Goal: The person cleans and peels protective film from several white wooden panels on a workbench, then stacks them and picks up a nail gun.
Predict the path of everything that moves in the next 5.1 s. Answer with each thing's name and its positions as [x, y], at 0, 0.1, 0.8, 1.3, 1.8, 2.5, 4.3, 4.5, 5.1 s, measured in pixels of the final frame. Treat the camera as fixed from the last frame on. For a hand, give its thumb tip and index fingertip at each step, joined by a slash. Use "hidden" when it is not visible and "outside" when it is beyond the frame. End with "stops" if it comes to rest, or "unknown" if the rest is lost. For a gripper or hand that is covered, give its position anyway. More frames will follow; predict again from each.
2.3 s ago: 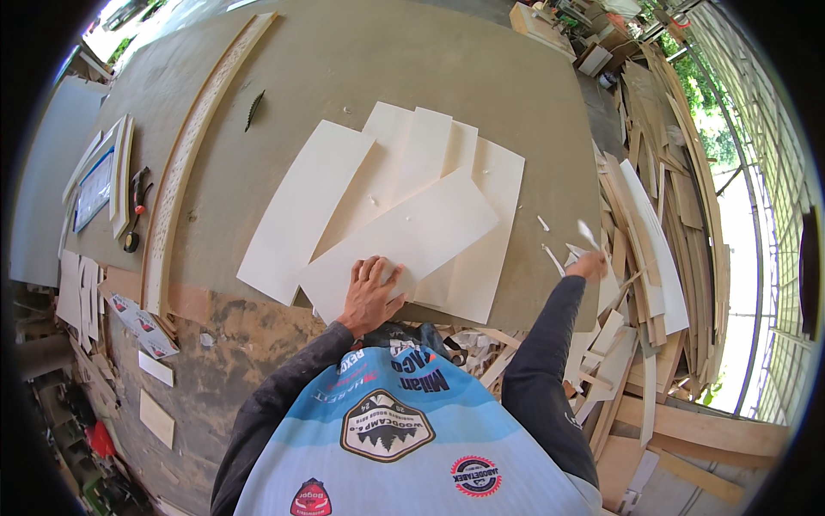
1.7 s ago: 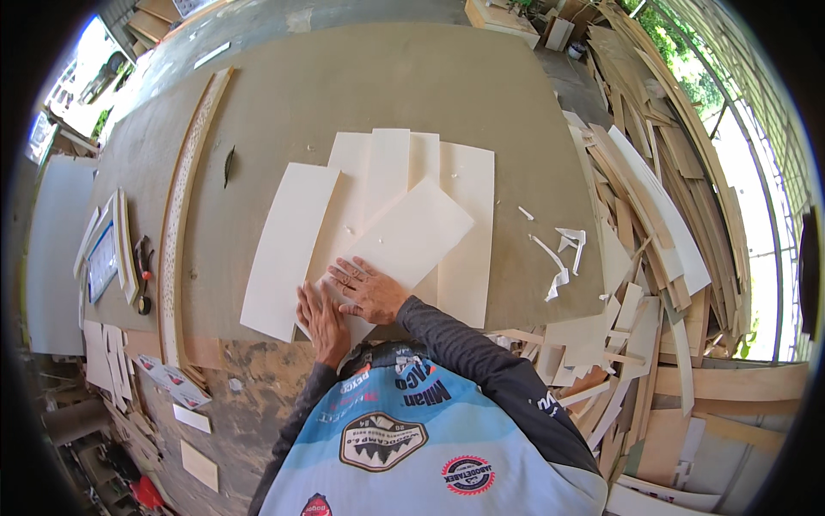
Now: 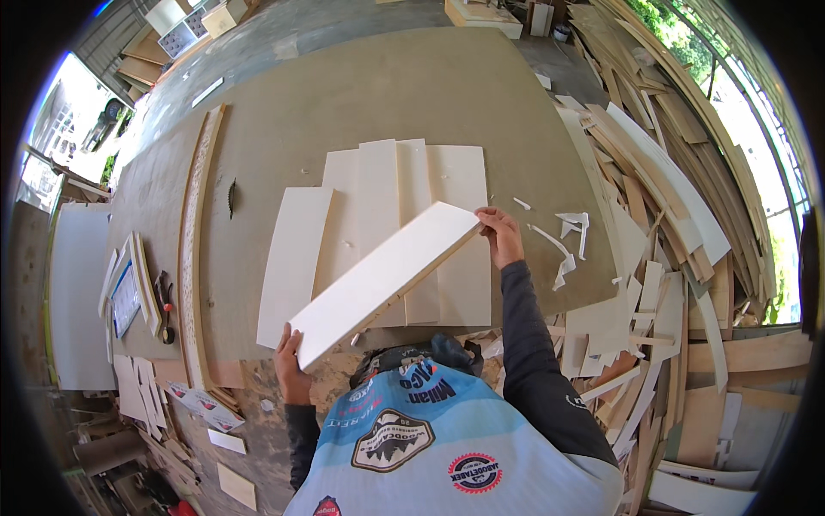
white wooden panel: [384, 281] [385, 284] [394, 272] [395, 276] [395, 276] [395, 276] [411, 259] stops
translucent protective film sheet: hidden hidden [394, 272] [395, 275] [398, 276] [421, 274] [285, 330] [320, 323] [327, 301]
left hand: [295, 334]/[288, 325] [292, 335]/[291, 325] [312, 312]/[309, 319] [421, 309]/[422, 277] [424, 306]/[423, 276] [419, 302]/[404, 254] [267, 355]/[267, 362] [327, 328]/[321, 329] [340, 299]/[336, 292]
right hand: [476, 219]/[470, 215] [482, 212]/[476, 205] [474, 216]/[475, 209] [472, 216]/[471, 215] [473, 223]/[474, 222] [414, 308]/[418, 305] [395, 241]/[399, 227] [338, 260]/[345, 248] [330, 294]/[334, 292]

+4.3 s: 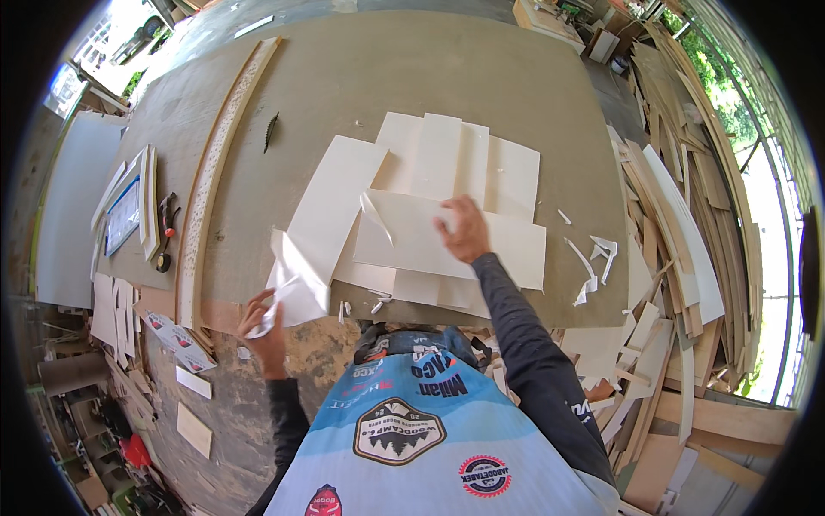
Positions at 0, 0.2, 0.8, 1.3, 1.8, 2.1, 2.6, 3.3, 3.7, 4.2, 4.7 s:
translucent protective film sheet: [297, 281] [336, 282] [349, 262] [351, 291] [372, 282] [424, 287] [419, 307] hidden hidden hidden hidden
bunch of white film strips: [592, 264] [592, 264] [592, 264] [592, 264] [592, 264] [592, 264] [592, 264] [592, 264] [592, 264] [634, 262] hidden
short white film strip: [563, 217] [563, 217] [563, 217] [563, 217] [563, 217] [563, 217] [563, 217] [563, 217] [563, 217] [563, 217] [644, 294]
left hand: [279, 304]/[277, 312] [348, 290]/[341, 289] [365, 262]/[361, 254] [316, 275]/[344, 263] [332, 244]/[339, 234] [376, 275]/[402, 260] [387, 280]/[449, 293] [389, 260]/[390, 235] [422, 277]/[413, 228] unknown
right hand: [440, 218]/[448, 205] [376, 222]/[386, 212] [363, 255]/[367, 254] [372, 293]/[373, 284] [440, 287]/[428, 267] [470, 264]/[450, 238] [422, 307]/[433, 281] [608, 281]/[625, 273] [533, 263]/[545, 240] [603, 258]/[607, 260] [622, 291]/[631, 296]

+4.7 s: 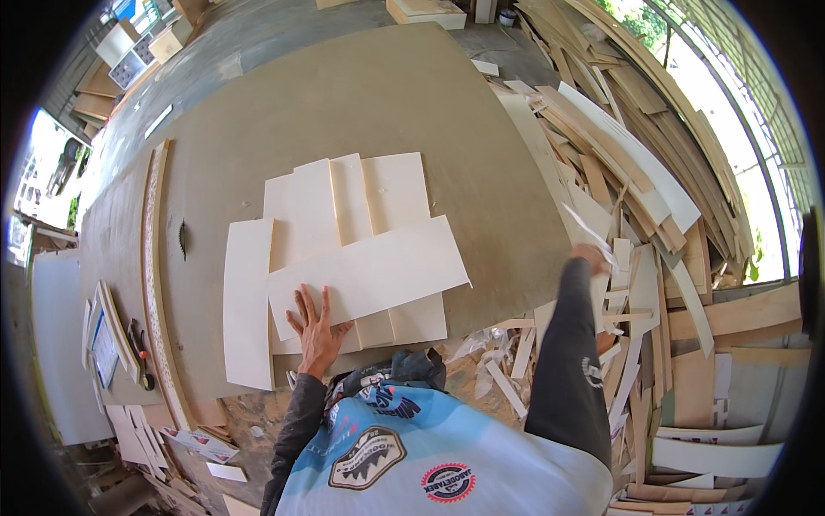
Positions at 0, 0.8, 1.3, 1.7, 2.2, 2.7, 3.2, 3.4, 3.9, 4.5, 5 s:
right hand: [571, 243]/[584, 243] [504, 272]/[509, 268] [466, 274]/[469, 278] [460, 273]/[464, 273] [471, 276]/[474, 277] [466, 271]/[471, 272] [440, 305]/[445, 304] [480, 291]/[485, 288] [351, 328]/[343, 290] [488, 246]/[509, 223] [376, 262]/[381, 231]

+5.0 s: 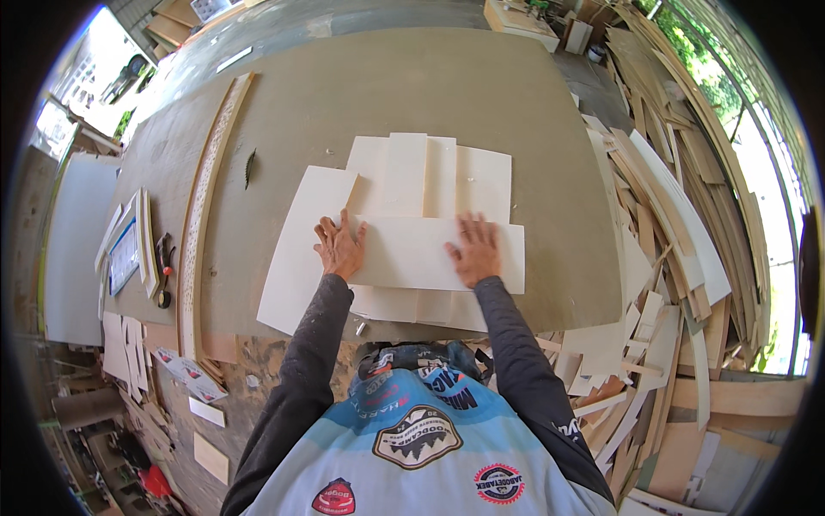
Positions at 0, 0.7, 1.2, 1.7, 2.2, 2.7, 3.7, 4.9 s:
white wooden panel: [423, 253] [419, 279] [340, 298] [318, 271] [309, 265] [354, 243] [418, 233] [241, 441]
white wooden panel: [298, 245] [298, 245] [298, 245] [298, 245] [296, 200] [335, 154] [354, 220] hidden
stack of white panels: [425, 188] [425, 188] [425, 188] [425, 188] [425, 188] [425, 188] [466, 233] [240, 404]
left hand: [361, 228]/[345, 211] [328, 234]/[333, 244] [242, 322]/[259, 324] [247, 324]/[253, 331] [281, 294]/[274, 294] [328, 286]/[332, 285] [367, 231]/[334, 243] [245, 469]/[240, 471]
right hand: [448, 244]/[460, 217] [522, 248]/[522, 267] [397, 229]/[410, 220] [347, 265]/[365, 253] [313, 278]/[327, 273] [358, 257]/[380, 246] [493, 237]/[517, 242] [260, 372]/[279, 341]

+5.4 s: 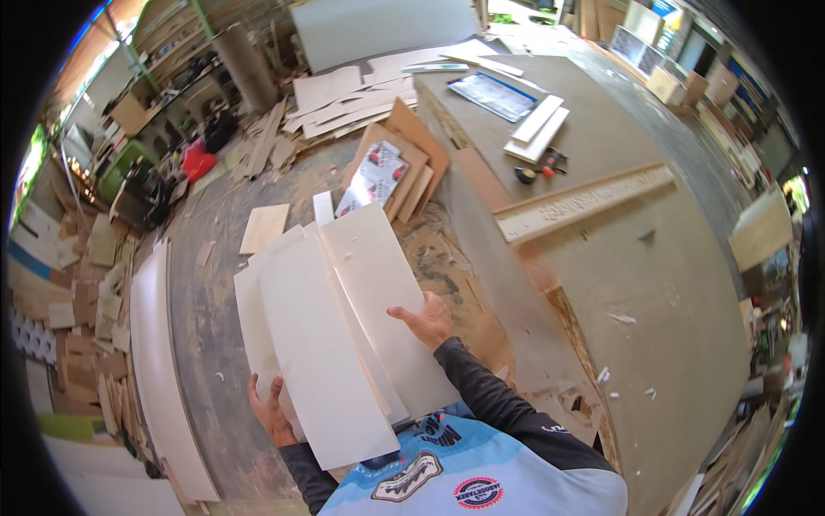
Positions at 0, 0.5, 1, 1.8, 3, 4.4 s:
white wooden panel: [320, 351] [229, 301] [196, 225] [254, 93] [401, 25] [586, 62]
stack of white panels: [369, 316] [261, 260] [221, 190] [282, 85] [420, 33] [587, 65]
left hand: [280, 377]/[257, 374] [206, 334]/[198, 345] [179, 251]/[176, 260] [234, 104]/[234, 108] [389, 21]/[390, 22] [584, 53]/[587, 58]
right hand: [392, 310]/[415, 303] [271, 255]/[295, 245] [230, 186]/[248, 178] [291, 86]/[308, 88] [423, 37]/[432, 46] [585, 73]/[584, 78]

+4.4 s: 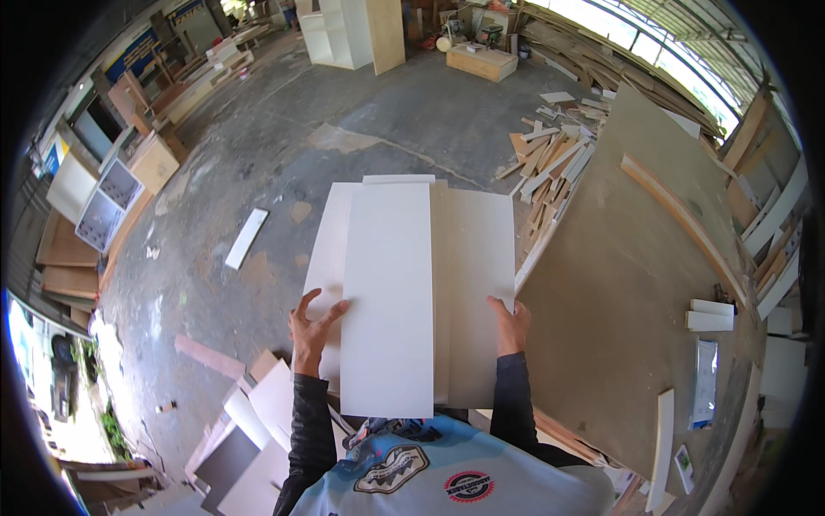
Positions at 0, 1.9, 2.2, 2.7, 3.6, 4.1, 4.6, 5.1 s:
white wooden panel: [388, 297] [603, 302] [621, 306] hidden hidden hidden hidden hidden
stack of white panels: [454, 294] [582, 281] [593, 296] hidden hidden hidden hidden hidden
left hand: [342, 306]/[319, 295] [549, 267]/[557, 267] [543, 223]/[537, 231] [453, 115]/[453, 121] [410, 119]/[409, 121] [405, 82]/[404, 84] [424, 23]/[423, 26] [413, 10]/[414, 12]
right hand: [490, 296]/[492, 299] [621, 348]/[614, 353] [655, 301]/[655, 310] [512, 162]/[513, 165] [483, 83]/[485, 88] [477, 82]/[478, 84] [461, 81]/[464, 84] [464, 35]/[464, 37]

